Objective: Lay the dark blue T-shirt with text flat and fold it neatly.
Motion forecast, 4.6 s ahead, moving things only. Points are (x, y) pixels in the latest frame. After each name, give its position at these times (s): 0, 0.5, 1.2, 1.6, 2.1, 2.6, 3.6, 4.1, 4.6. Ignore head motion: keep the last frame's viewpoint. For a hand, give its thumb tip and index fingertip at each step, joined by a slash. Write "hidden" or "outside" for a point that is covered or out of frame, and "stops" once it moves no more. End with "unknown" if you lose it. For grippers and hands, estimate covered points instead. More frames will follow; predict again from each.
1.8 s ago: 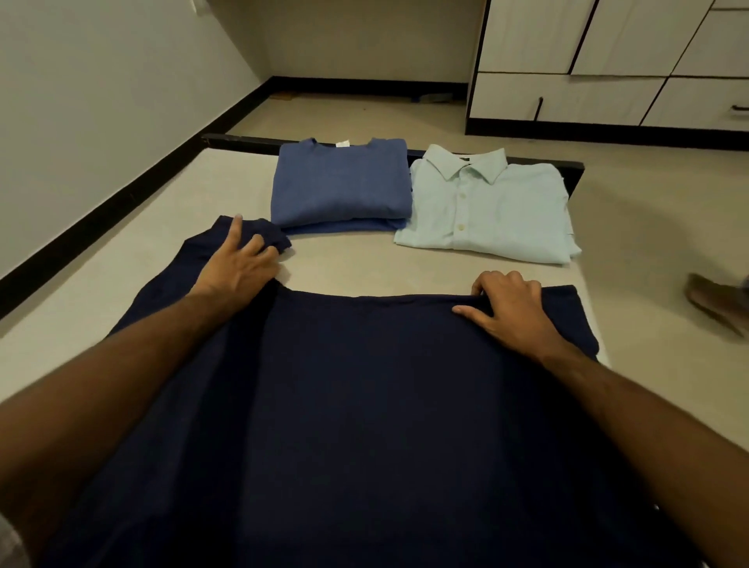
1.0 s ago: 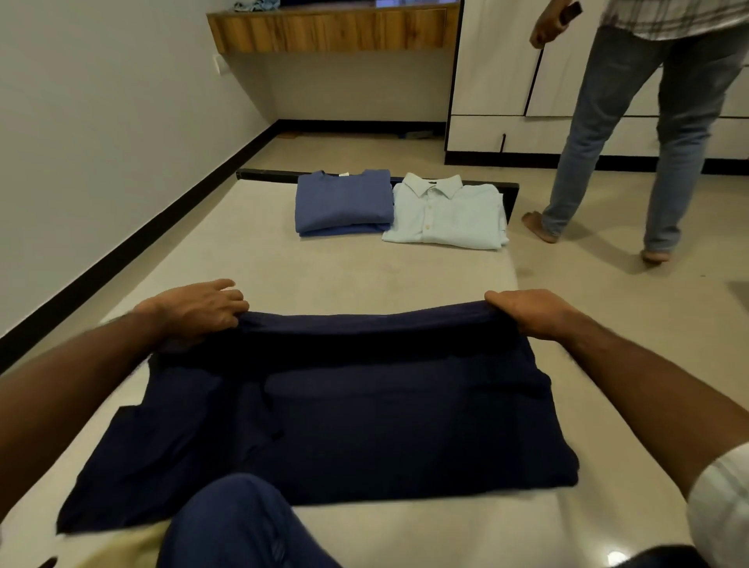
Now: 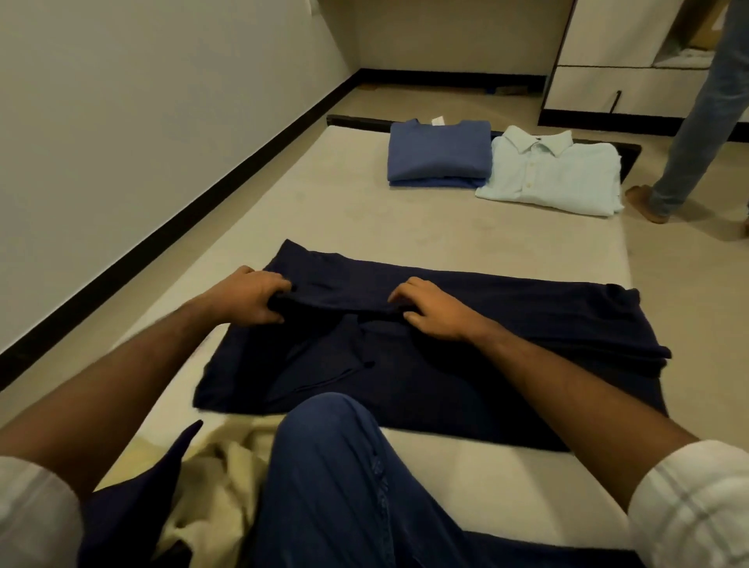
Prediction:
dark blue T-shirt with text: (415, 357) (402, 335) (388, 344) (384, 343) (401, 347) (413, 353) (427, 341) (447, 341) (435, 341)
left hand: (282, 322)/(287, 303) (277, 288)/(279, 284) (267, 311)/(275, 305) (259, 279)/(259, 284) (276, 266)/(267, 256) (292, 287)/(292, 277) (590, 337)/(576, 311) (590, 336)/(597, 304) (587, 336)/(597, 301)
right hand: (410, 316)/(393, 304) (293, 316)/(296, 309) (308, 324)/(307, 313) (320, 273)/(318, 270) (359, 282)/(371, 269) (367, 300)/(381, 268) (622, 287)/(623, 282) (613, 279)/(618, 288) (633, 290)/(627, 294)

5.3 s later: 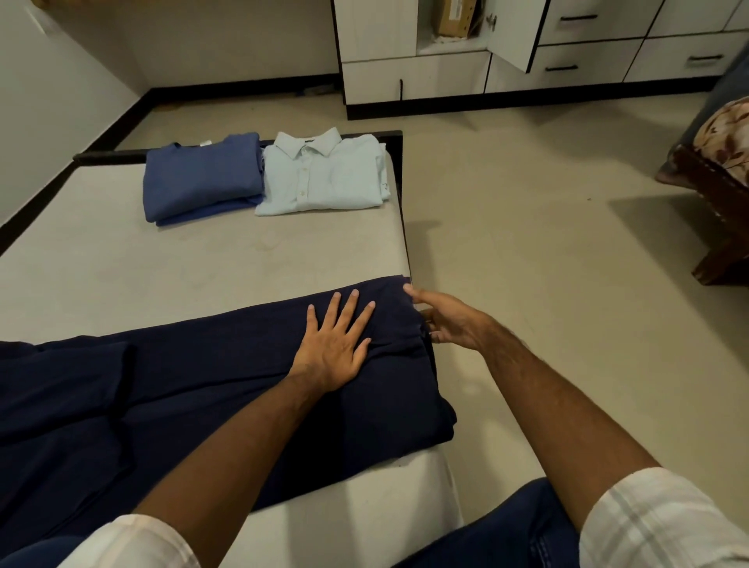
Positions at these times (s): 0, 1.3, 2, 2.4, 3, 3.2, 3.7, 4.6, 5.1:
dark blue T-shirt with text: (228, 398) (110, 443) (67, 451) (89, 447) (92, 450) (90, 451) (104, 453) (139, 434) (198, 421)
left hand: (367, 336)/(365, 300) (266, 313)/(304, 342) (142, 403)/(143, 398) (183, 356)/(188, 334) (172, 338)/(152, 322) (159, 352)/(164, 328) (154, 372)/(141, 345) (220, 389)/(220, 346) (247, 356)/(252, 327)
right hand: (402, 291)/(399, 308) (266, 343)/(264, 324) (106, 462)/(127, 403) (166, 484)/(171, 451) (167, 528)/(120, 530) (131, 502)/(96, 482) (176, 434)/(162, 418) (249, 347)/(261, 328) (204, 316)/(197, 287)

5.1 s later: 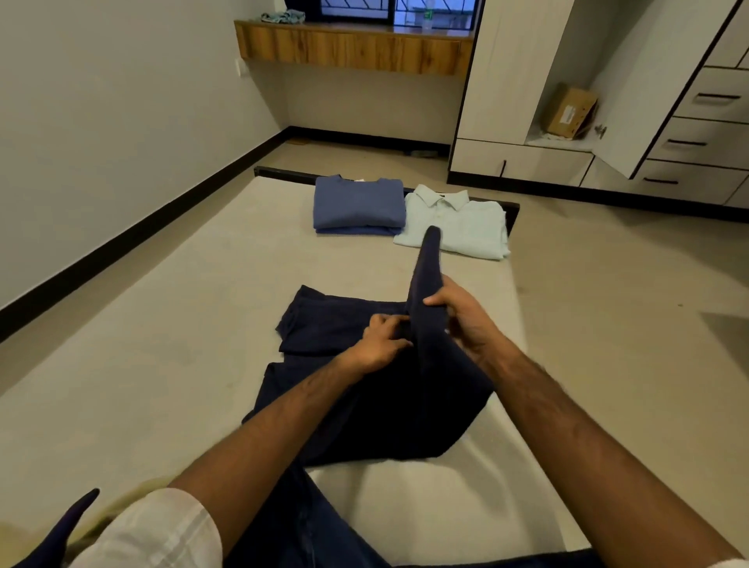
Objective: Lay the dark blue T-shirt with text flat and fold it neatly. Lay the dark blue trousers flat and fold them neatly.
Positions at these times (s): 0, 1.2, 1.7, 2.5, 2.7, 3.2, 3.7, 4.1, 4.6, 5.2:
dark blue T-shirt with text: (374, 381) (340, 373) (408, 296) (392, 360) (394, 360) (379, 244) (357, 182) (357, 189) (361, 203) (361, 203)
dark blue trousers: (56, 536) hidden hidden hidden hidden hidden hidden hidden hidden outside
left hand: (412, 344)/(410, 324) (371, 337)/(408, 343) (349, 252)/(363, 235) (311, 354)/(294, 349) (335, 345)/(322, 354) (337, 235)/(331, 235) (318, 204)/(316, 205) (311, 224)/(310, 228) (322, 302)/(317, 283) (91, 559)/(75, 536)
right hand: (425, 301)/(416, 281) (371, 393)/(383, 364) (457, 270)/(447, 258) (461, 376)/(472, 367) (444, 366)/(451, 369) (430, 248)/(426, 233) (395, 204)/(398, 201) (394, 217)/(411, 210) (362, 301)/(371, 281) (296, 392)/(292, 390)

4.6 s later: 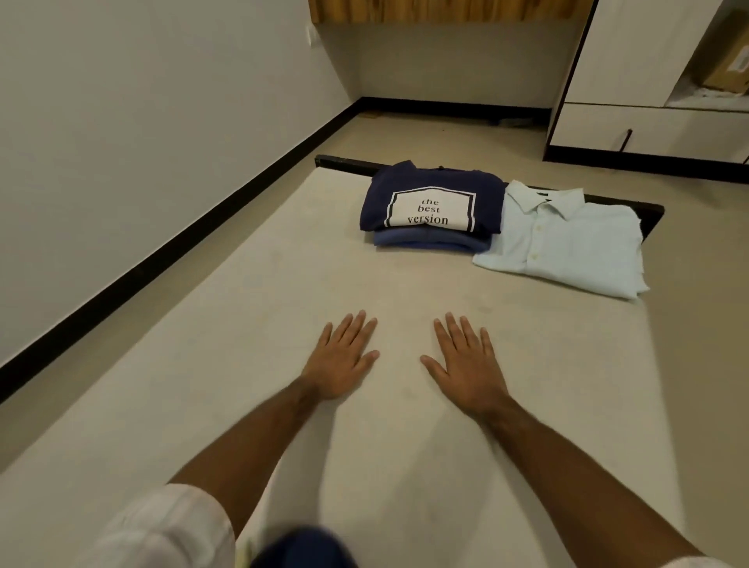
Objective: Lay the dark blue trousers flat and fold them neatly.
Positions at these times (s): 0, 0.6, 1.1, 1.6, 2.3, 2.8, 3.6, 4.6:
dark blue trousers: hidden outside outside outside outside outside outside (135, 543)
left hand: (375, 350)/(372, 319) outside outside outside unknown
right hand: (427, 355)/(440, 321) (324, 519)/(322, 504) outside (130, 370)/(141, 350) unknown

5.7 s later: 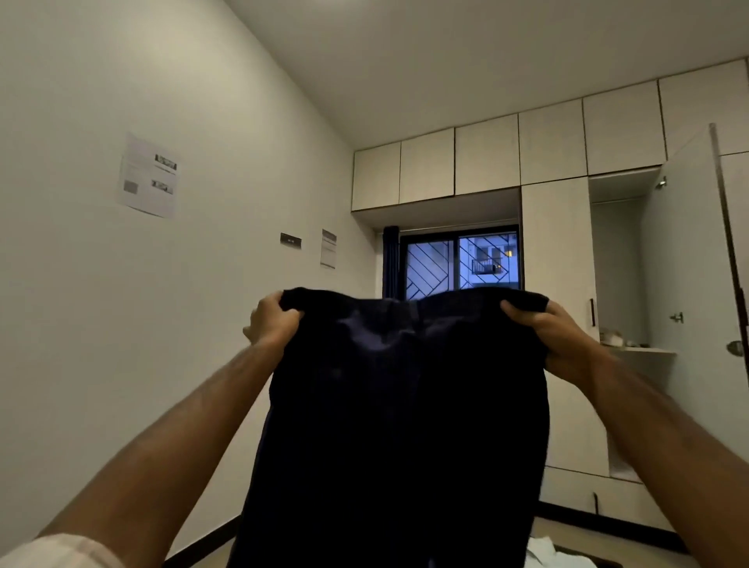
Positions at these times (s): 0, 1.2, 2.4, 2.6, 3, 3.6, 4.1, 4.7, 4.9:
dark blue trousers: (398, 439) (379, 561) (425, 531) (383, 450) (463, 371) (522, 384) (431, 555) outside outside
left hand: (294, 317)/(296, 303) (385, 379)/(394, 368) (378, 379)/(383, 364) (395, 285)/(390, 268) (401, 182)/(404, 167) (438, 180)/(444, 198) (395, 435)/(398, 425) (374, 492)/(378, 482) (385, 463)/(375, 465)
right hand: (500, 310)/(490, 307) (379, 404)/(390, 363) (453, 354)/(452, 351) (465, 327)/(461, 319) (532, 148)/(536, 160) (541, 134)/(542, 156) (487, 489)/(476, 469) (445, 491)/(439, 478) (434, 462)/(449, 467)

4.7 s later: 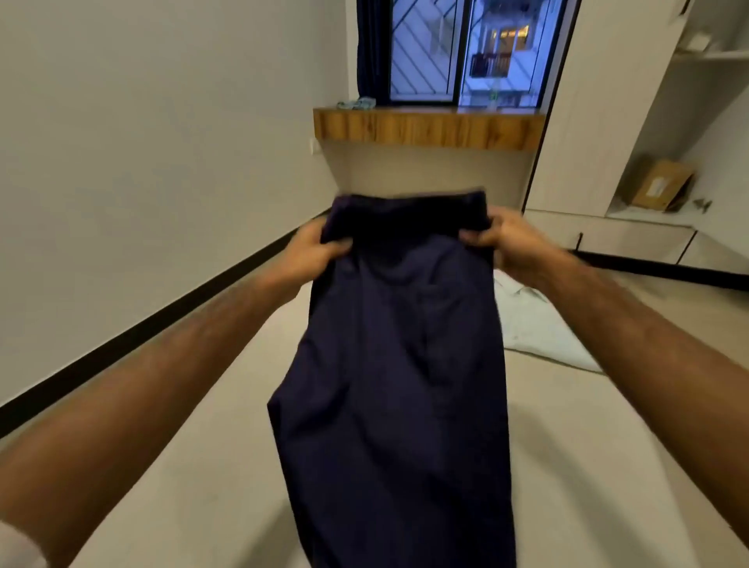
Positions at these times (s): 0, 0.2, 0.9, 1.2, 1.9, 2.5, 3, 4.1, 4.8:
dark blue trousers: (404, 398) (429, 359) (421, 431) (431, 472) (441, 496) (469, 517) outside outside outside
left hand: (349, 247)/(354, 234) (366, 209)/(352, 214) (370, 435)/(363, 456) (407, 470)/(402, 437) (379, 465)/(381, 482) outside/(487, 555) outside outside outside
right hand: (461, 240)/(453, 222) (439, 204)/(459, 211) (387, 493)/(399, 461) outside/(440, 524) outside outside/(531, 509) outside outside outside

